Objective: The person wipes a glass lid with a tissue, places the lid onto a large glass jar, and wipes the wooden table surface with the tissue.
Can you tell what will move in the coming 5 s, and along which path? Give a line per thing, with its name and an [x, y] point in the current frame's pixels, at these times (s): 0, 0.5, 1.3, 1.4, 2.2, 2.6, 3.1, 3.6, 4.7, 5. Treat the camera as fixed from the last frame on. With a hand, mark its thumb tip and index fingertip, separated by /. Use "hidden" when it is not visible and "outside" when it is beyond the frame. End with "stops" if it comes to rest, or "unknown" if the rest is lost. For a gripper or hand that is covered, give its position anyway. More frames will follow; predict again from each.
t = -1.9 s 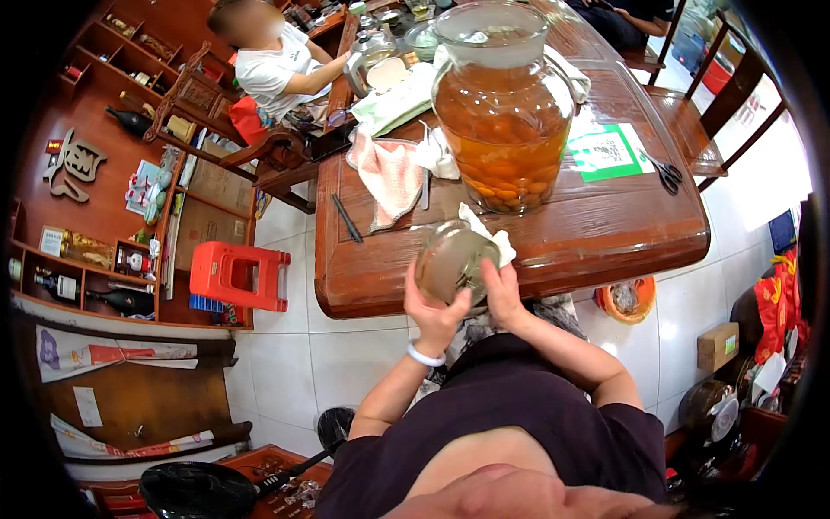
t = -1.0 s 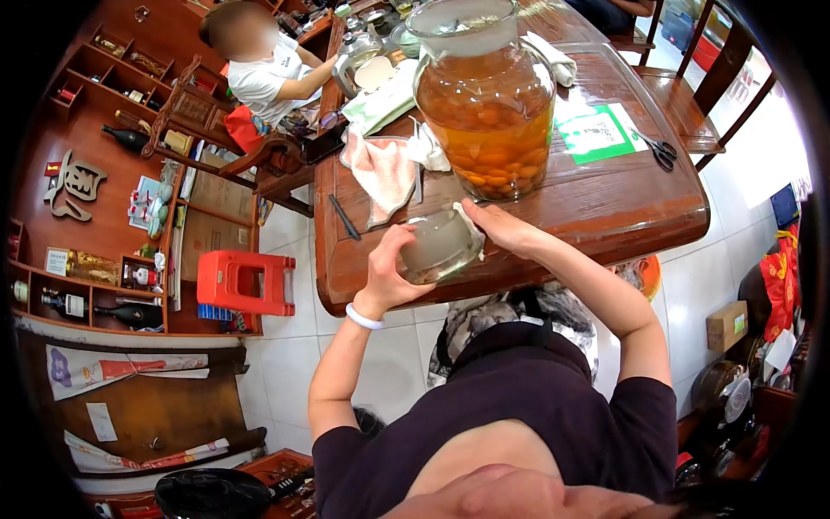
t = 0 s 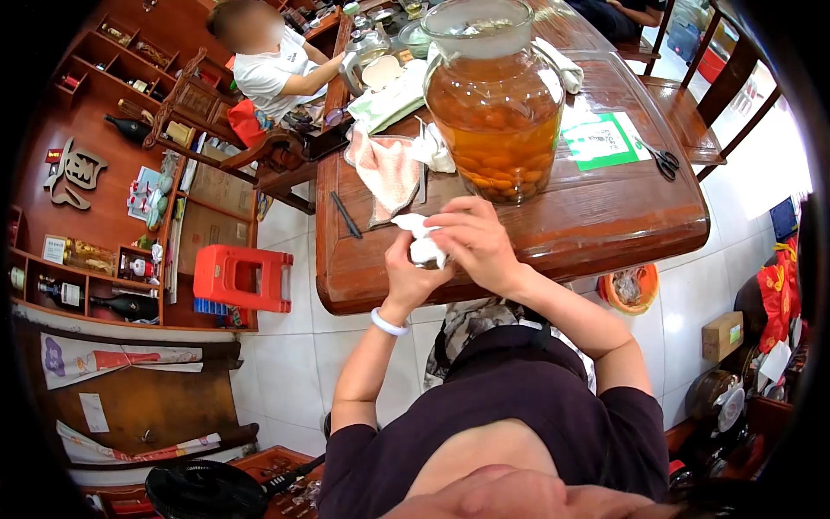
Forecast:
round glass jar lid: [436, 244] [449, 249] [445, 243] [449, 242] [444, 237] [440, 236] [427, 237] [448, 234] [459, 255] [466, 251]
crumpled white tissue: [423, 239] [459, 217] [468, 194] [465, 191] [428, 211] [470, 218] [451, 255] [407, 246] hidden hidden
left hand: [452, 257]/[431, 229] [415, 235]/[435, 229] [406, 225]/[424, 218] [412, 224]/[428, 220] [405, 219]/[423, 214] [397, 219]/[420, 215] [383, 223]/[408, 222] [392, 225]/[419, 216] [441, 247]/[424, 217] [491, 280]/[434, 210]
right hand: [439, 244]/[436, 233] [473, 217]/[475, 201] [464, 211]/[462, 201] [463, 208]/[462, 198] [438, 231]/[432, 221] [482, 234]/[477, 226] [468, 264]/[459, 260] [430, 265]/[415, 257] [495, 238]/[476, 238] [498, 251]/[477, 250]

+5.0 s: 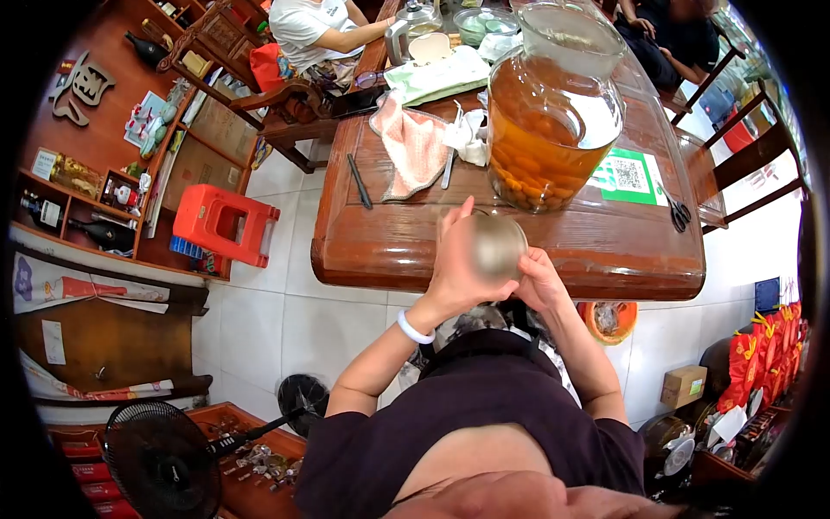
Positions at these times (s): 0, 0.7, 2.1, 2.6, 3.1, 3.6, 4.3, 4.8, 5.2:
round glass jar lid: [492, 249] [498, 257] [464, 253] [457, 248] [462, 253] [463, 246] [468, 255] [466, 237] [455, 219]
crumpled white tissue: hidden [493, 253] [473, 277] [540, 223] hidden hidden [458, 220] [512, 238] [489, 238]
left hand: [509, 283]/[472, 200] [513, 292]/[480, 211] [430, 243]/[479, 215] [411, 228]/[488, 217] [427, 228]/[479, 229] [430, 226]/[476, 221] [431, 246]/[473, 220] [429, 213]/[482, 207] [416, 205]/[458, 191]
right hand: [522, 257]/[500, 250] [539, 269]/[499, 239] [484, 319]/[486, 278] [548, 232]/[549, 213] [483, 278]/[468, 263] [477, 269]/[478, 269] [466, 210]/[463, 201] [499, 206]/[489, 201] [492, 223]/[490, 208]

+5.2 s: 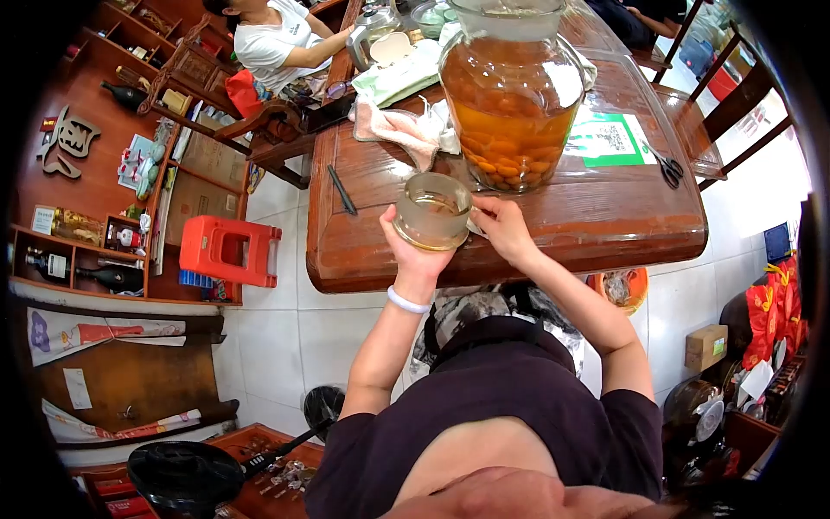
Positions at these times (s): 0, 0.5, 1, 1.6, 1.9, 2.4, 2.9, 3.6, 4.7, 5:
round glass jar lid: [433, 211] [430, 214] [349, 152] outside outside outside [514, 3] outside stops
crumpled white tissue: [473, 224] [446, 241] [508, 216] [578, 196] [578, 196] [555, 199] [621, 208] [661, 199] [555, 93] [518, 58]
black-handled scissors: [667, 166] [667, 166] [667, 166] [667, 166] [667, 166] [667, 166] [667, 166] [670, 170] [507, 236] [509, 234]
left hand: [391, 204]/[431, 184] [386, 209]/[413, 190] [295, 147]/[332, 116] outside outside [567, 9]/outside [563, 1]/outside [619, 241]/[639, 232] [509, 219]/[516, 223] [510, 219]/[515, 224]
right hand: [472, 210]/[468, 195] [448, 251]/[453, 246] [520, 223]/[515, 212] [588, 209]/[589, 196] [590, 209]/[591, 196] [568, 210]/[570, 193] [626, 222]/[623, 217] [675, 178]/[682, 169] [565, 99]/[561, 94] [526, 56]/[523, 56]

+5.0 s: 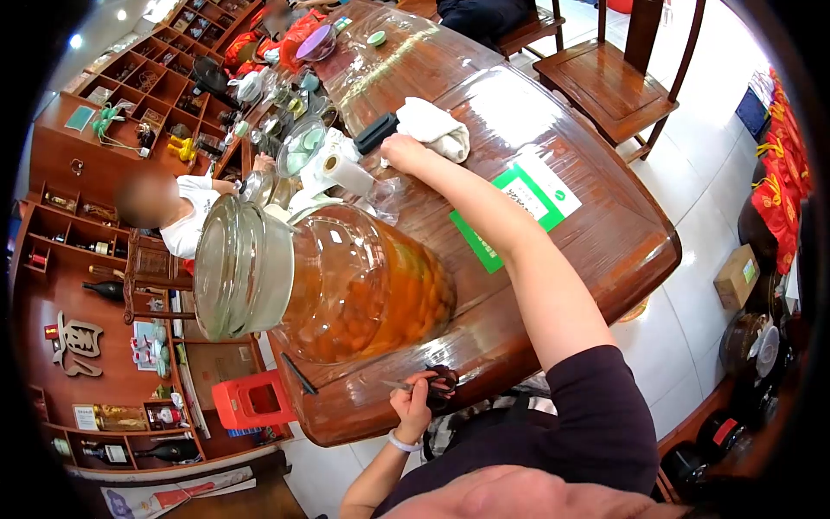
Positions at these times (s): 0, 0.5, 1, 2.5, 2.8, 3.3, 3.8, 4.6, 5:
crumpled white tissue: [385, 158] [376, 158] [404, 185] [480, 165] [466, 238] [501, 147] [550, 159] [513, 193] [490, 243]
right hand: [388, 155]/[387, 156] [385, 157]/[378, 157] [419, 177]/[414, 184] [490, 170]/[486, 170] [484, 238]/[469, 241] [503, 149]/[501, 149] [555, 161]/[545, 155] [519, 194]/[513, 191] [497, 246]/[486, 239]

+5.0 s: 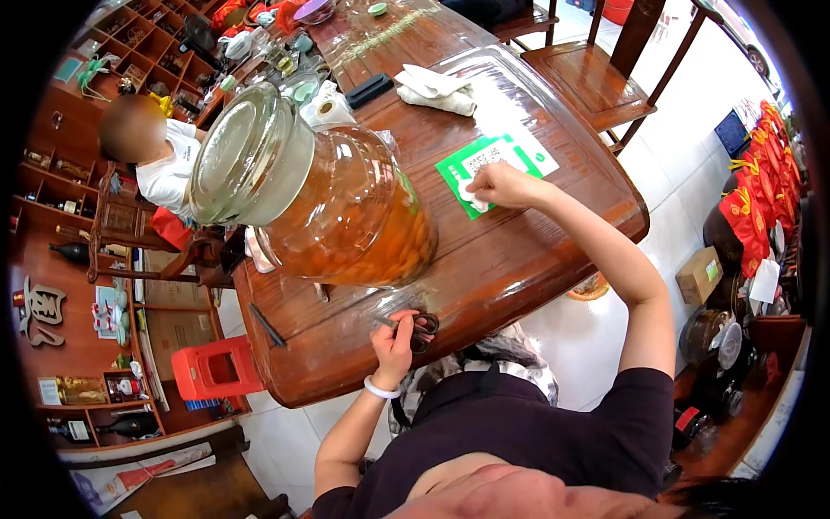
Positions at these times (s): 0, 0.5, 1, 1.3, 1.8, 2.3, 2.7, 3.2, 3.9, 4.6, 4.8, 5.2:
crumpled white tissue: [472, 196] [459, 182] [525, 139] [475, 240] [521, 247] [471, 245] [324, 352] [457, 273] [546, 225] stops
black-handled scissors: [411, 327] [410, 335] [410, 350] [421, 358] [373, 387] [294, 422] [261, 406] [272, 368] [284, 356] stops
left hand: [407, 316]/[418, 313] [408, 317]/[419, 314] [408, 316]/[419, 313] [407, 318]/[419, 314] [380, 340]/[396, 335] [320, 388]/[329, 382] [295, 365]/[285, 350] [305, 327]/[302, 320] [235, 231]/[225, 209] [211, 300]/[209, 242] outside outside
right hand: [480, 196]/[470, 190] [461, 188]/[462, 179] [519, 149]/[520, 149] [485, 243]/[481, 238] [529, 252]/[532, 247] [478, 247]/[475, 244] [332, 357]/[332, 351] [467, 281]/[462, 271] [549, 230]/[551, 221] stops

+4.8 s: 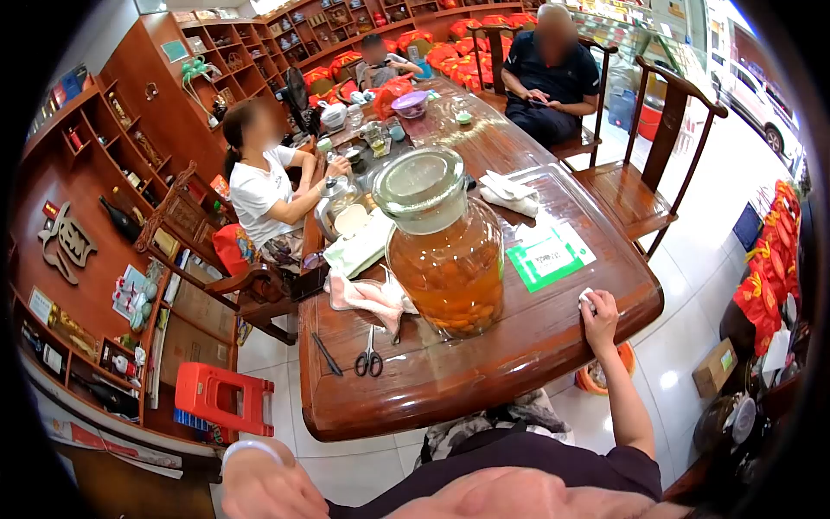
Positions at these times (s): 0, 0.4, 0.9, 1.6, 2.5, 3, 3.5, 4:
left hand: outside outside outside outside/[434, 507] [383, 448]/[409, 433] [350, 282]/[358, 280] [339, 235]/[338, 206] [359, 203]/[358, 157]

